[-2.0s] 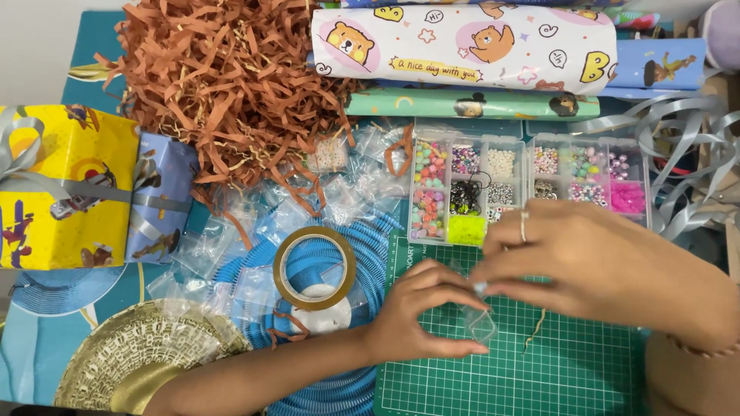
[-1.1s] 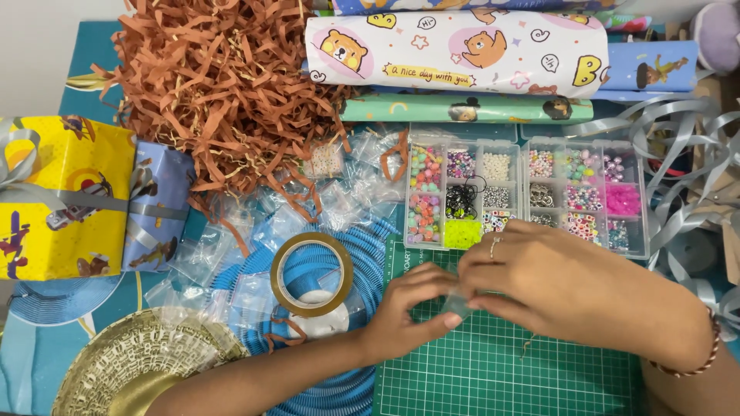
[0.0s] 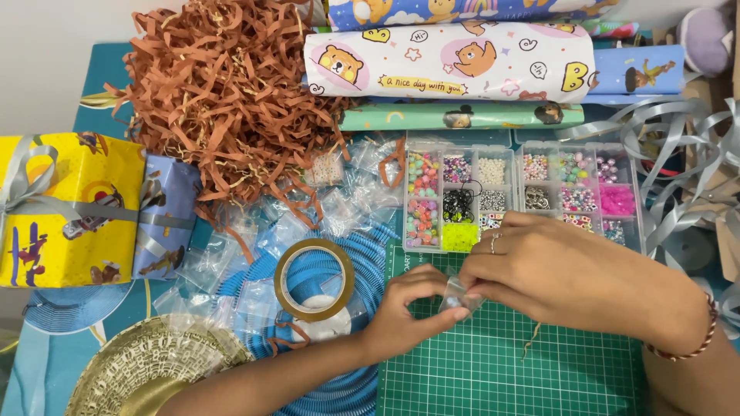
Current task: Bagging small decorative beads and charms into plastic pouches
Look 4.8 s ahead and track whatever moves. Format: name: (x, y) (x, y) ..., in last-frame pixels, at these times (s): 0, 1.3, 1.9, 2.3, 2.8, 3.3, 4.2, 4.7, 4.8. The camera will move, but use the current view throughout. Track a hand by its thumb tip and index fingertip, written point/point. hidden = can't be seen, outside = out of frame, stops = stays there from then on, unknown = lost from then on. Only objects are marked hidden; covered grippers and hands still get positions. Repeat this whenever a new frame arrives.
left hand: (466, 312)/(467, 299) (457, 309)/(458, 299) (457, 299)/(462, 293) (457, 310)/(463, 288) (464, 317)/(455, 312) (456, 296)/(462, 286) (457, 307)/(464, 288) (455, 298)/(447, 305) (454, 300)/(443, 307)
right hand: (473, 297)/(483, 299) (473, 288)/(479, 289) (471, 299)/(474, 298) (480, 293)/(470, 288) (476, 307)/(477, 301) (473, 291)/(473, 284) (475, 285)/(466, 279) (475, 287)/(470, 286) (478, 287)/(473, 288)

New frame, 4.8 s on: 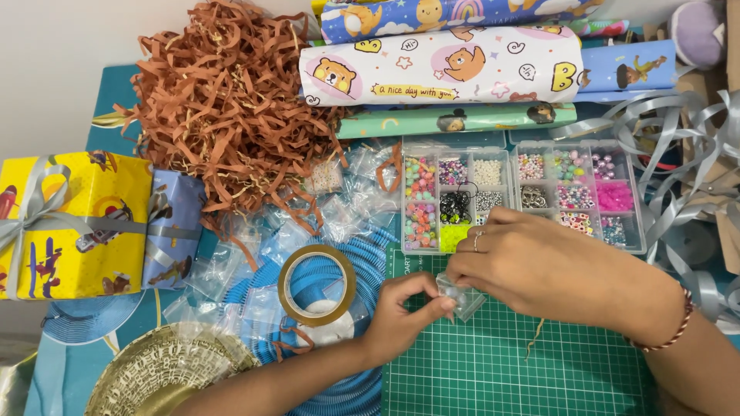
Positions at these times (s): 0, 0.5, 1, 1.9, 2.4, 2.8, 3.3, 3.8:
left hand: (453, 301)/(442, 308) (452, 300)/(450, 298) (463, 310)/(456, 297) (455, 297)/(440, 300) (449, 304)/(452, 294) (460, 304)/(455, 292) (460, 306)/(451, 300) (452, 290)/(458, 285)
right hand: (475, 287)/(471, 288) (462, 288)/(469, 284) (471, 287)/(474, 284) (474, 295)/(481, 299) (471, 285)/(476, 289) (474, 283)/(466, 277) (491, 281)/(475, 288) (477, 277)/(476, 278)

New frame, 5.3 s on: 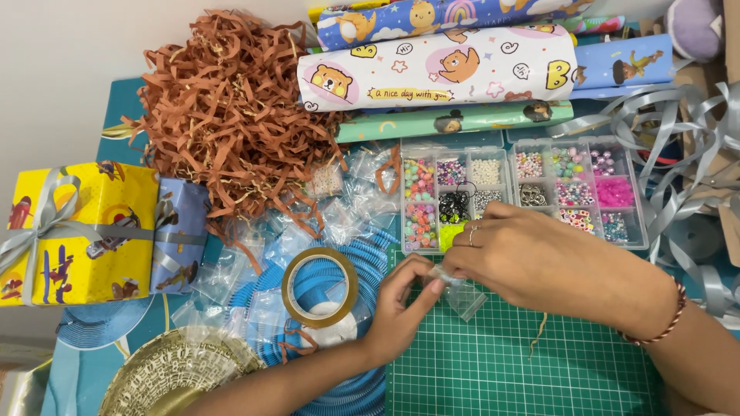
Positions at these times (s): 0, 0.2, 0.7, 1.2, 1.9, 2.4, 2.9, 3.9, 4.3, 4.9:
left hand: (441, 281)/(439, 288) (442, 284)/(436, 297) (440, 281)/(432, 289) (436, 281)/(439, 288) (432, 279)/(435, 291) (447, 292)/(437, 284) (444, 284)/(434, 280) (443, 282)/(431, 276) (447, 283)/(447, 262) (444, 279)/(443, 264)
right hand: (470, 273)/(468, 279) (476, 275)/(469, 283) (467, 277)/(468, 281) (467, 277)/(457, 273) (459, 289)/(454, 278) (467, 282)/(451, 291) (467, 276)/(443, 271) (457, 280)/(456, 269) (447, 270)/(446, 256) (447, 271)/(439, 263)

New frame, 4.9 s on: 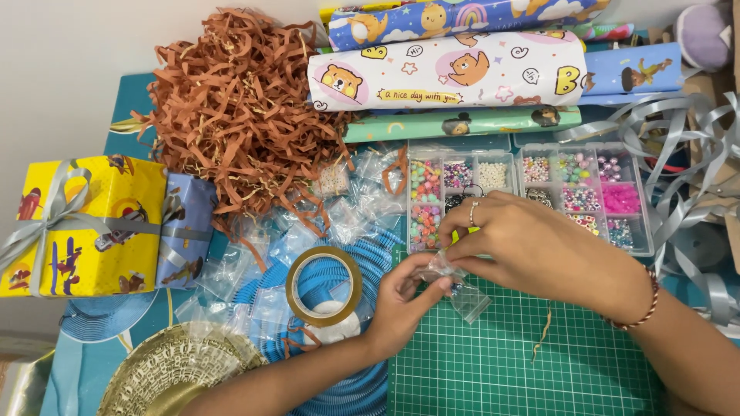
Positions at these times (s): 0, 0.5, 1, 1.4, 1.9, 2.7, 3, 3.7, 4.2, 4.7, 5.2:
left hand: (449, 281)/(448, 266) (447, 279)/(448, 272) (446, 277)/(446, 260) (449, 280)/(453, 265) (439, 275)/(445, 271) (455, 290)/(456, 260) (449, 282)/(453, 265) (447, 280)/(444, 269) (428, 270)/(447, 250) (442, 274)/(439, 247) (455, 288)/(459, 280)
right hand: (453, 272)/(445, 264) (457, 279)/(446, 271) (453, 259)/(450, 254) (448, 267)/(442, 246) (456, 267)/(435, 253) (462, 257)/(448, 253) (458, 263)/(442, 255) (448, 277)/(445, 265) (440, 275)/(429, 260) (448, 277)/(451, 269) (462, 273)/(464, 274)

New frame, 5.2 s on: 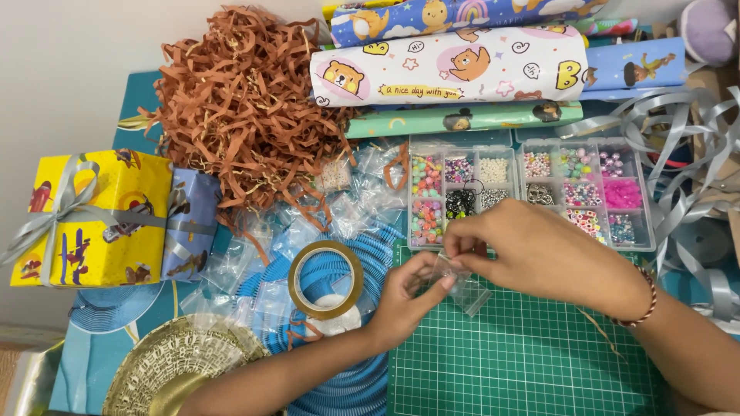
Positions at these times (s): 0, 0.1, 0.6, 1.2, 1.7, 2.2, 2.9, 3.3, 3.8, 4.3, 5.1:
small clear plastic pouch: (465, 289) (465, 288) (466, 286) (468, 283) (473, 307) (471, 316) (469, 306) (470, 315) (468, 315) (469, 311) (464, 302)
light blue bead: hidden hidden hidden hidden hidden hidden hidden hidden hidden (427, 264) (463, 300)
left hand: (453, 279)/(457, 272) (457, 283)/(461, 278) (452, 279)/(467, 283) (451, 283)/(470, 291) (471, 337)/(476, 277) (476, 340)/(474, 305) (472, 318)/(473, 288) (472, 322)/(482, 299) (470, 317)/(483, 297) (464, 321)/(480, 301) (454, 307)/(468, 292)
right hand: (460, 264)/(462, 265) (465, 268)/(469, 272) (463, 261)/(462, 264) (474, 255)/(464, 257) (496, 319)/(497, 328) (474, 323)/(485, 322) (469, 298)/(455, 291) (433, 217)/(441, 215) (430, 228)/(437, 219) (435, 272)/(421, 263) (461, 301)/(458, 306)

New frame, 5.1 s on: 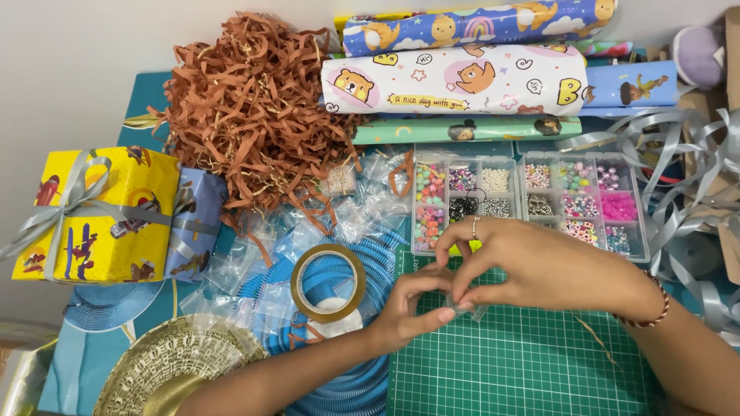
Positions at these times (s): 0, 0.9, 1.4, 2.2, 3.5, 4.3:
left hand: (456, 312)/(469, 298) (468, 323)/(484, 300) (472, 332)/(480, 311) (475, 336)/(486, 310) stops
right hand: (463, 305)/(460, 311) (485, 266)/(463, 262) (594, 151)/(587, 153) (584, 165)/(567, 178) (425, 199)/(423, 236) (424, 209)/(401, 191)

